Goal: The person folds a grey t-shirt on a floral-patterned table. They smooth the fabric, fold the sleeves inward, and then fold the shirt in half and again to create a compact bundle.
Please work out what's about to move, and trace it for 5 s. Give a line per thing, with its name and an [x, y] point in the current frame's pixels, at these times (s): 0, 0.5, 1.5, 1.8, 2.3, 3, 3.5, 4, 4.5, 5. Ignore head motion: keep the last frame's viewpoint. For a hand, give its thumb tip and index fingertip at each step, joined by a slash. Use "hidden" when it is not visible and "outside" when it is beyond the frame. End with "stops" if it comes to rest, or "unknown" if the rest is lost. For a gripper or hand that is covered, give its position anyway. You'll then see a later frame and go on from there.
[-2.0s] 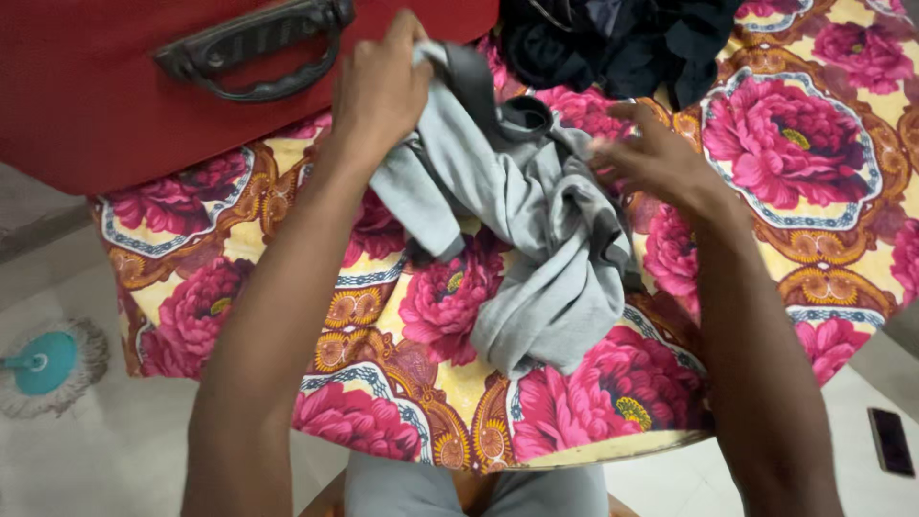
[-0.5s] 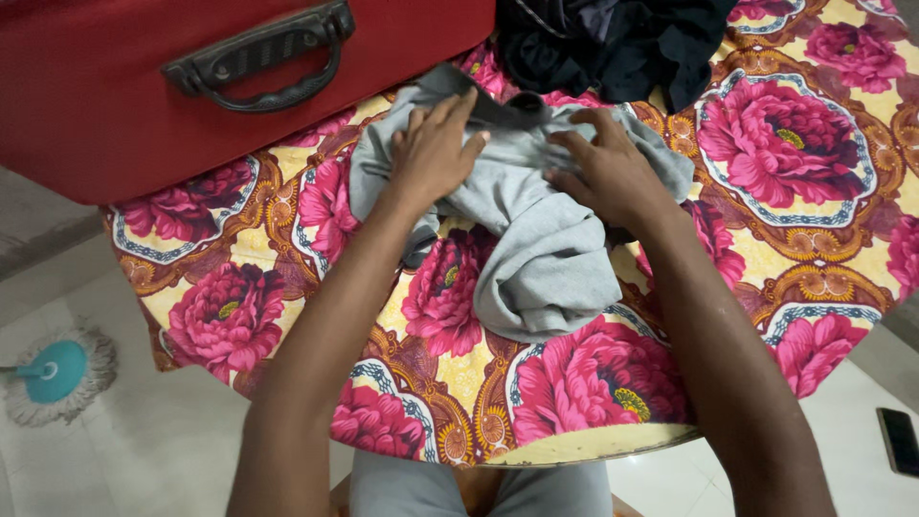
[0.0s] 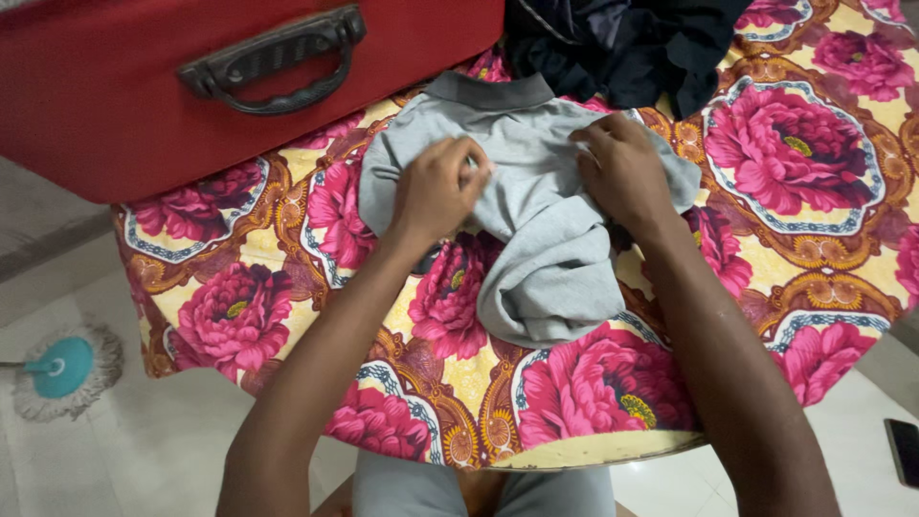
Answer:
grey t-shirt with dark collar: [528, 204] [528, 204] [529, 204] [552, 187] [553, 220] [519, 249] [509, 271] [511, 274] [520, 266] [520, 267]
left hand: [489, 169]/[473, 165] [477, 238]/[470, 200] [475, 220]/[488, 193] [450, 202]/[460, 198] [491, 234]/[473, 219] [451, 315]/[495, 292] [441, 191]/[412, 147] [436, 160]/[413, 133] [504, 200]/[479, 136] [508, 195]/[475, 134]
right hand: [582, 160]/[575, 140] [617, 132]/[620, 124] [596, 199]/[586, 183] [744, 116]/[734, 108] [679, 134]/[652, 129] [598, 164]/[587, 153] [610, 162]/[611, 141] [658, 183]/[651, 165] [711, 101]/[751, 83] [699, 170]/[731, 149]

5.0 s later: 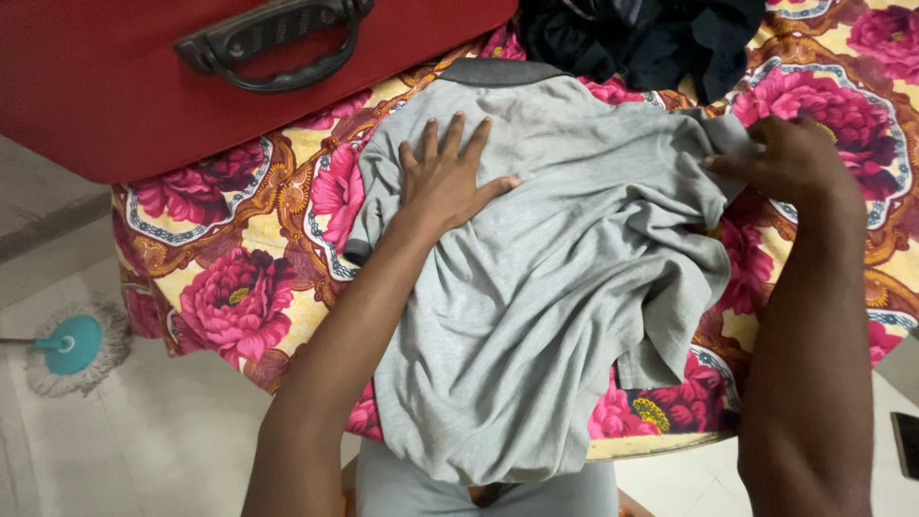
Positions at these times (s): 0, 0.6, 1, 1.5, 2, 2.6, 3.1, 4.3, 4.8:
grey t-shirt with dark collar: [528, 258] [526, 258] [524, 255] [521, 258] [519, 254] [517, 257] [514, 262] [501, 267] [491, 271]
left hand: [518, 185]/[484, 119] [520, 184]/[481, 115] [493, 173]/[469, 120] [391, 155]/[355, 150] [377, 109]/[385, 122] [305, 169]/[304, 173] [282, 185]/[238, 156] [389, 463]/[399, 435] [428, 457]/[435, 437]
right hand: [721, 159]/[756, 137] [680, 121]/[719, 66] [499, 164]/[515, 108] [504, 167]/[518, 112] [506, 166]/[518, 112] [511, 169]/[524, 117] [510, 168]/[525, 116] [505, 167]/[479, 129] [565, 187]/[575, 154]

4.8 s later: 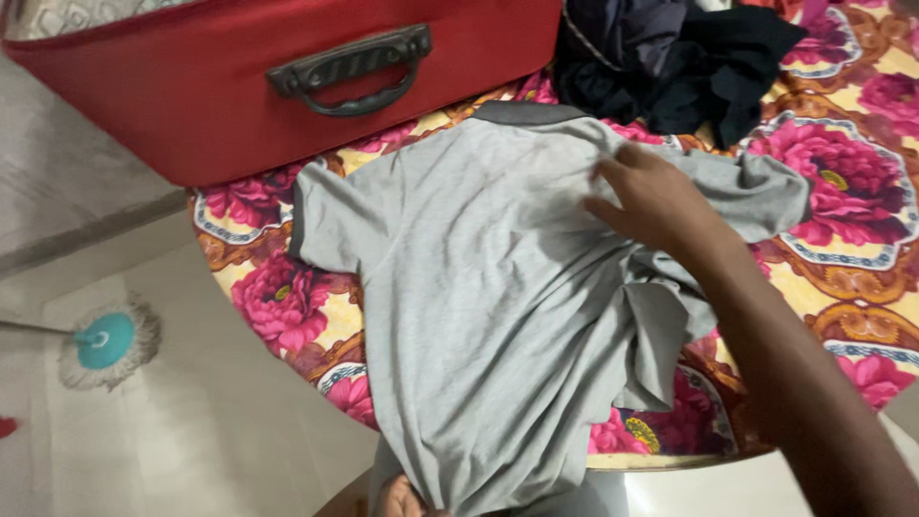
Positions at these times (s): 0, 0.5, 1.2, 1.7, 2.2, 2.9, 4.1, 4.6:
grey t-shirt with dark collar: [510, 287] [536, 292] [565, 271] [540, 287] [538, 289] [555, 289] [561, 288] [567, 283]
left hand: [437, 462]/[445, 446] [442, 460]/[450, 456] [402, 322]/[398, 314] [554, 155]/[521, 115] [590, 158]/[573, 117] [638, 179]/[610, 128] [738, 197]/[737, 158] [761, 226]/[746, 171]
right hand: [584, 206]/[595, 178] [762, 403]/[735, 349] [775, 262]/[765, 235] [643, 143]/[661, 129] [747, 159]/[786, 173] [834, 156]/[873, 127] [799, 212]/[832, 232] [794, 307]/[780, 295]

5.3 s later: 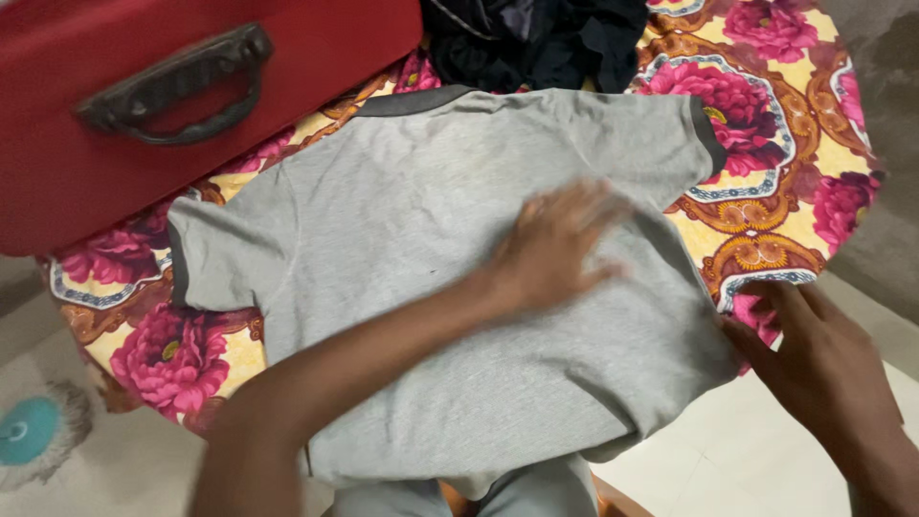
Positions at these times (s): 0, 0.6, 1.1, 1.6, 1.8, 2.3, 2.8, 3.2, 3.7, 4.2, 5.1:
grey t-shirt with dark collar: [474, 280] [452, 287] [469, 279] [465, 278] [457, 279] [464, 278] [462, 279] [465, 274] stops
left hand: [620, 275]/[622, 204] outside/[539, 472] [398, 153]/[366, 115] [398, 160]/[365, 121] [400, 162]/[372, 121] [407, 169]/[380, 127] [277, 180]/[264, 158] [190, 221]/[157, 244] [171, 260]/[127, 240] [164, 300]/[135, 260] [241, 258]/[189, 219]
right hand: [722, 328]/[745, 293] [591, 357]/[580, 297] [469, 163]/[479, 119] [466, 164]/[481, 118] [441, 147]/[454, 113] [423, 157]/[428, 114] [379, 184]/[389, 141] [388, 179]/[395, 140] stops

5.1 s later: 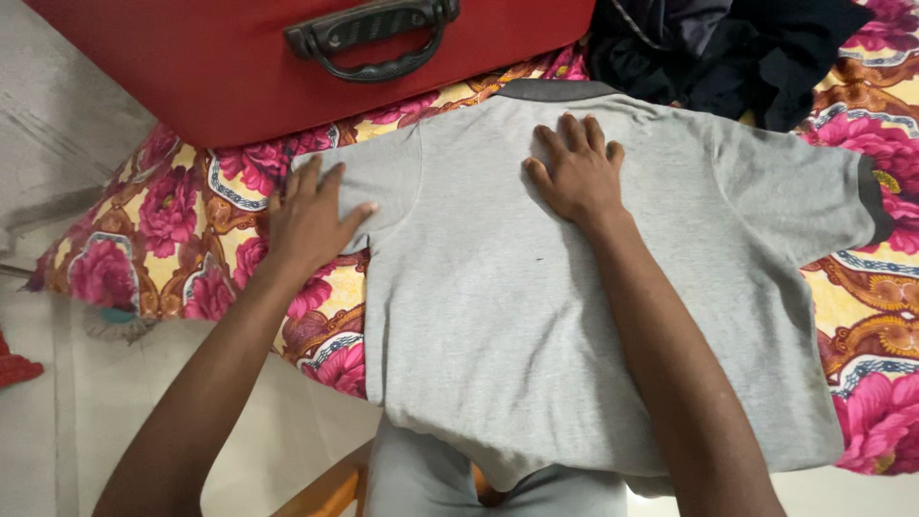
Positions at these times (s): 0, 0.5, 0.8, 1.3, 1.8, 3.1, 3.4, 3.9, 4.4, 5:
left hand: [373, 208]/[336, 161] [333, 168]/[295, 163] [331, 191]/[293, 157] [367, 150]/[350, 106] [521, 120]/[508, 102] [489, 190]/[462, 144] [339, 136]/[343, 128] [393, 164]/[384, 131] [567, 157]/[540, 110] [600, 206]/[595, 137]
right hand: [530, 164]/[542, 130] [530, 164]/[542, 131] [530, 165]/[542, 131] [533, 165]/[545, 130] [526, 152]/[517, 157] [520, 134]/[492, 113] [492, 178]/[500, 122] [568, 156]/[591, 112] [570, 161]/[600, 118] [590, 152]/[594, 116]

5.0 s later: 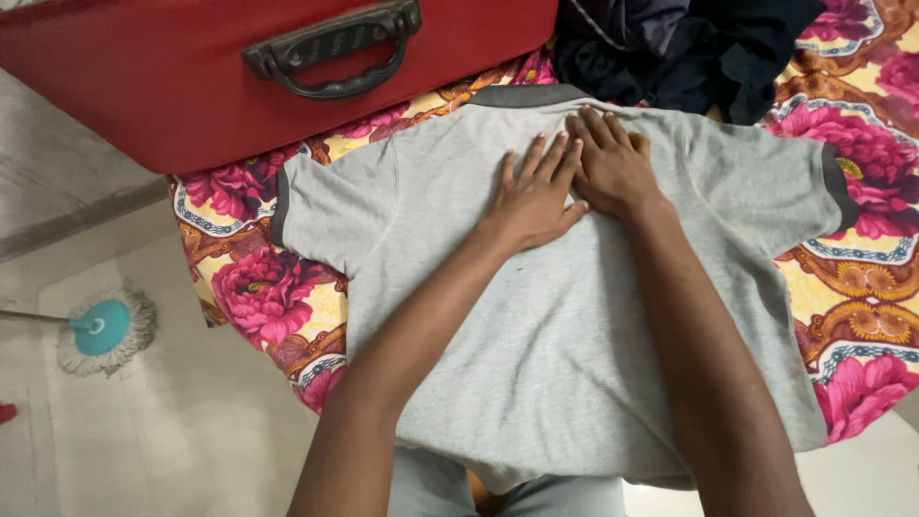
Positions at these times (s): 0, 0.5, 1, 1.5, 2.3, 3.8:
left hand: [585, 209]/[576, 140] [590, 223]/[571, 145] [608, 273]/[598, 199] outside/[628, 432] [421, 481]/[407, 442] [561, 224]/[572, 191]
right hand: [572, 155]/[574, 119] [574, 149]/[572, 113] [575, 147]/[566, 114] [517, 179]/[522, 135] [503, 183]/[506, 140] [569, 168]/[589, 126]

